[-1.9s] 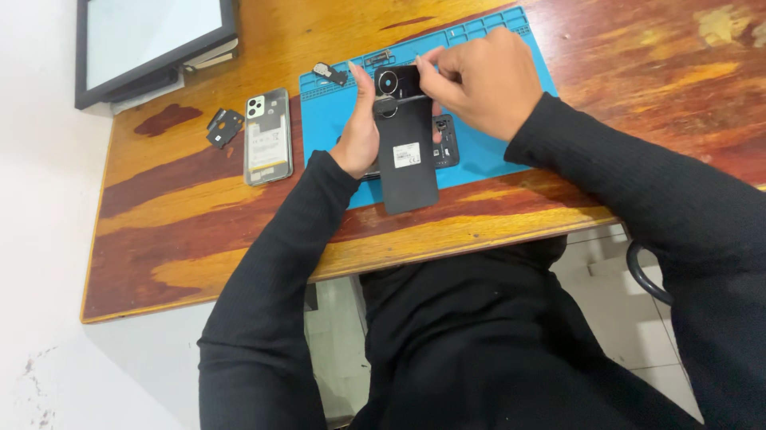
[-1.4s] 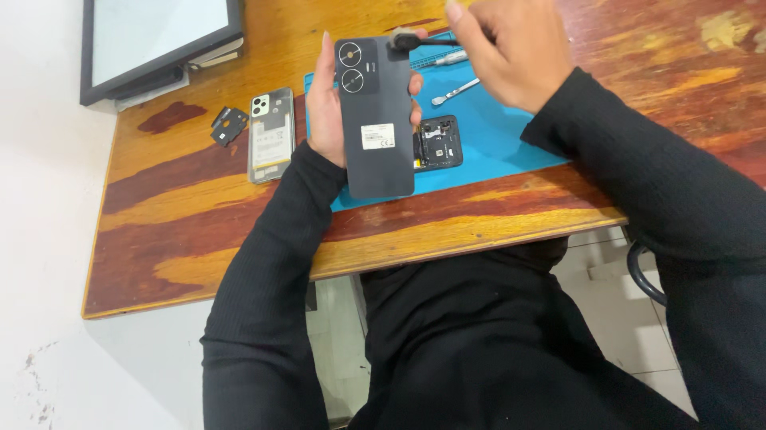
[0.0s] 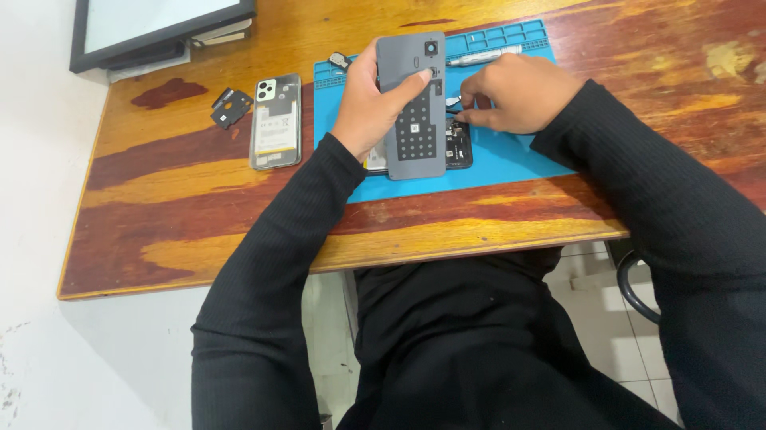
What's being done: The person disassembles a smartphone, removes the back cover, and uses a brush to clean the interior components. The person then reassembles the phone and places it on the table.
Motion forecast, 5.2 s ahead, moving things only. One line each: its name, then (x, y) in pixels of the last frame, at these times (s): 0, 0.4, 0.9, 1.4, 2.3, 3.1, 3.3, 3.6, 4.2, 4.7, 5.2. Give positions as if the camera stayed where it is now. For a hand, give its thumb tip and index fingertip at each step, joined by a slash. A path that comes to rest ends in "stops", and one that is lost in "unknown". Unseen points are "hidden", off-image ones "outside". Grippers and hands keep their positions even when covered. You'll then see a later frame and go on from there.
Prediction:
dark phone back cover: (414, 106) (408, 110) (414, 105) (415, 105) (423, 66) hidden hidden hidden hidden (424, 104) (425, 109)
black-handled cleaning brush: (456, 112) (470, 109) (474, 99) (472, 98) hidden (459, 101) stops
left hand: (425, 75)/(417, 57) (419, 76)/(410, 53) (424, 76)/(421, 48) (419, 73)/(423, 54) (415, 55)/(397, 36) (414, 101)/(427, 86) (412, 101)/(425, 87) (416, 107)/(429, 91) (422, 111)/(433, 98) (430, 110)/(435, 100) (430, 118)/(435, 105)
right hand: (465, 118)/(473, 107) (485, 98)/(482, 90) (485, 94)/(491, 82) (489, 107)/(488, 91) (445, 94)/(439, 61) (465, 130)/(452, 79) (470, 128)/(454, 73) (468, 127)/(454, 73) (466, 129)/(458, 88) (469, 130)/(462, 89) (467, 129)/(464, 98)

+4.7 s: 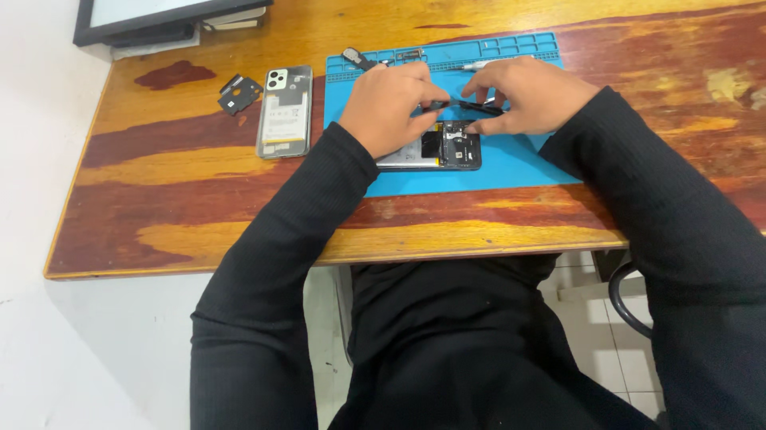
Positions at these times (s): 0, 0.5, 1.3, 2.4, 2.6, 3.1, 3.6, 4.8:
dark phone back cover: (433, 106) (434, 111) (430, 125) (414, 132) (421, 136) (418, 145) (415, 145) (412, 148)
left hand: (439, 113)/(445, 102) (439, 120)/(444, 108) (450, 143)/(449, 121) (397, 182)/(402, 109) (394, 184)/(404, 111) (378, 178)/(385, 119) (371, 179)/(382, 121) (407, 175)/(389, 117)
right hand: (475, 135)/(470, 94) (473, 134)/(471, 104) (470, 131)/(466, 103) (452, 164)/(456, 109) (461, 170)/(472, 112) (468, 183)/(476, 118) (463, 182)/(472, 122) (461, 181)/(459, 116)

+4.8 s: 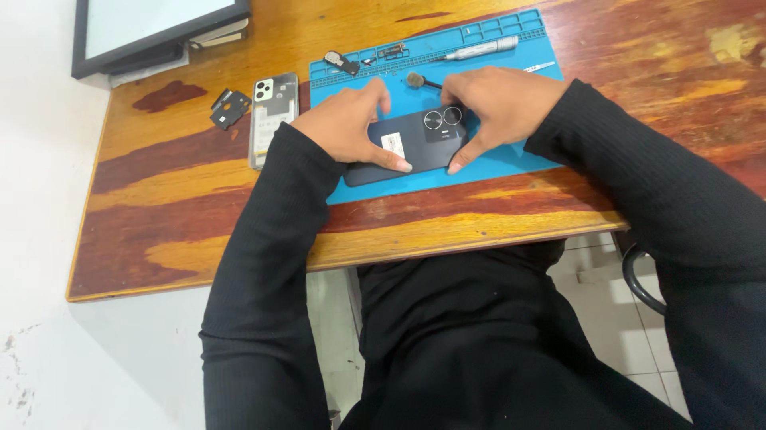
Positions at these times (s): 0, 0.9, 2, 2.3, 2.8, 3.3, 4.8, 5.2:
dark phone back cover: (407, 145) (412, 98) (408, 92) (416, 91) (414, 90) (413, 91) hidden hidden
black smartphone body: (407, 147) (422, 87) (416, 91) (421, 91) (419, 91) (418, 92) (405, 67) (407, 76)
left hand: (404, 172)/(381, 116) (421, 87)/(437, 72) (431, 96)/(433, 73) (433, 102)/(436, 73) (430, 103)/(434, 79) (424, 100)/(434, 80) (369, 38)/(387, 58) (368, 40)/(380, 65)
right hand: (458, 174)/(451, 107) (428, 132)/(432, 19) (424, 159)/(424, 14) (425, 155)/(434, 15) (419, 154)/(434, 14) (417, 155)/(429, 15) (430, 113)/(416, 75) (430, 116)/(413, 74)

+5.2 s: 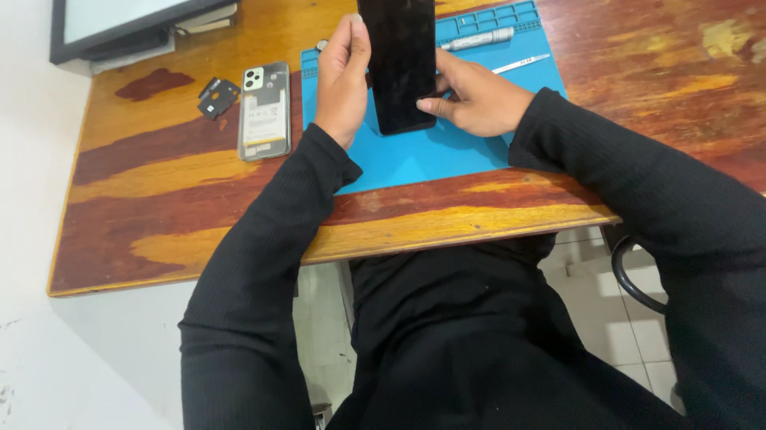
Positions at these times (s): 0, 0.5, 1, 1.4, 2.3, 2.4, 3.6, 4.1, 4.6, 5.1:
dark phone back cover: hidden hidden hidden hidden hidden (376, 78) (422, 86) outside (587, 8) (576, 13)
black smartphone body: (401, 60) (407, 70) (401, 65) (400, 59) (383, 59) (376, 75) (422, 88) outside (585, 11) (572, 18)
left hand: (360, 24)/(372, 51) (370, 30)/(392, 34) (357, 27)/(384, 37) (346, 25)/(374, 25) (294, 22)/(357, 25) (316, 23)/(348, 20) (384, 45)/(400, 29) (420, 82)/(407, 80) (424, 97)/(408, 88) (420, 104)/(405, 91)
right hand: (424, 105)/(406, 61) (431, 110)/(411, 62) (426, 109)/(408, 69) (437, 85)/(433, 62) (423, 90)/(416, 65) (409, 115)/(396, 87) (419, 125)/(434, 75) (547, 3)/outside (565, 29)/outside (556, 38)/(610, 12)

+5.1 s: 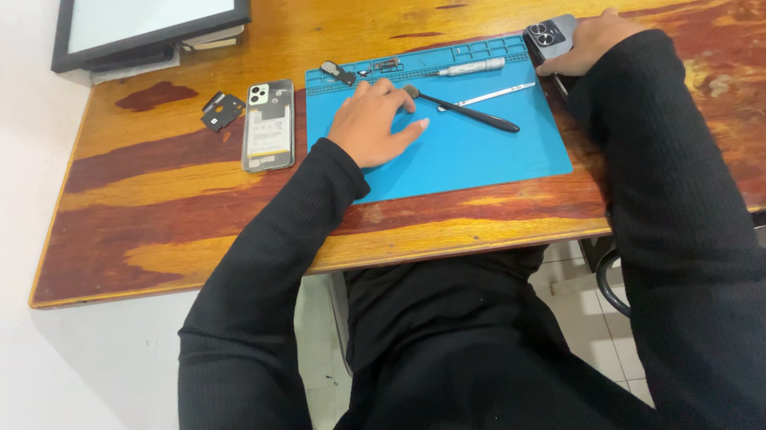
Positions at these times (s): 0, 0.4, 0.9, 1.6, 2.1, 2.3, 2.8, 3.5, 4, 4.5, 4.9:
dark phone back cover: (560, 51) (558, 54) (556, 53) (561, 70) stops
black smartphone body: (557, 55) (555, 58) (553, 61) (561, 72) stops
left hand: (420, 127)/(405, 114) (421, 130)/(406, 113) (419, 134)/(405, 113) (419, 137)/(405, 113) (419, 138)/(404, 113) (419, 137)/(405, 114) (421, 137)/(407, 111) (417, 134)/(404, 108) (413, 132)/(402, 108) (291, 86)/(253, 95) (309, 112)/(270, 114)
right hand: (541, 72)/(588, 51) (539, 68)/(583, 54) (540, 65)/(578, 53) (551, 84)/(592, 62) (551, 90)/(577, 33) (540, 77)/(548, 31) (544, 90)/(549, 24) (532, 95)/(532, 25) (535, 88)/(533, 19) (534, 91)/(536, 25) (529, 95)/(534, 27)

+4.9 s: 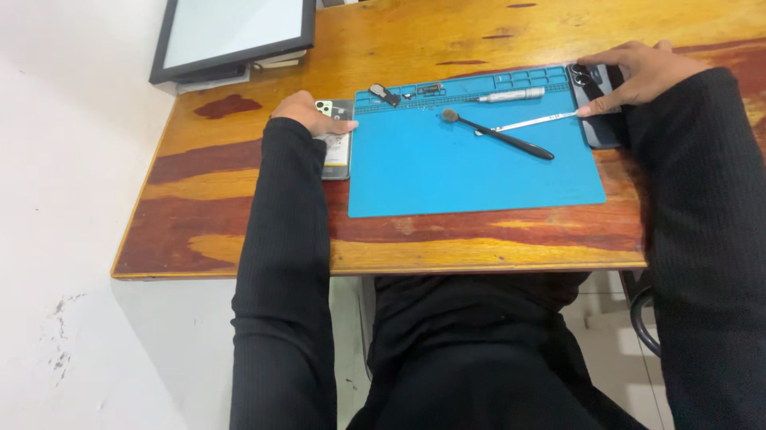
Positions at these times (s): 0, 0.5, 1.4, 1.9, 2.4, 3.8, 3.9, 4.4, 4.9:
smartphone with exposed white battery: (334, 140) (323, 115) (426, 122) (444, 136) (445, 135) (430, 133) (421, 135) (398, 155) (391, 158)
transparent phone cover: (334, 140) (323, 115) (426, 122) (444, 136) (445, 135) (453, 133) (468, 129) (495, 95) (487, 107)
pale green camera lens cover: (323, 109) (313, 77) (407, 85) (434, 91) (436, 94) (460, 180) stops
left hand: (357, 129)/(321, 128) (352, 97)/(343, 88) (438, 105)/(449, 86) (442, 108)/(463, 109) (452, 118)/(462, 107) (425, 97)/(439, 101) (413, 85)/(426, 98) (384, 112)/(374, 107) (383, 126)/(373, 116)
right hand: (573, 124)/(583, 58) (572, 123)/(585, 58) (489, 137)/(504, 41) (451, 176)/(450, 81) (447, 204)/(452, 79) (455, 201)/(453, 84) (460, 194)/(461, 74) (473, 153)/(500, 31) (470, 170)/(488, 50)

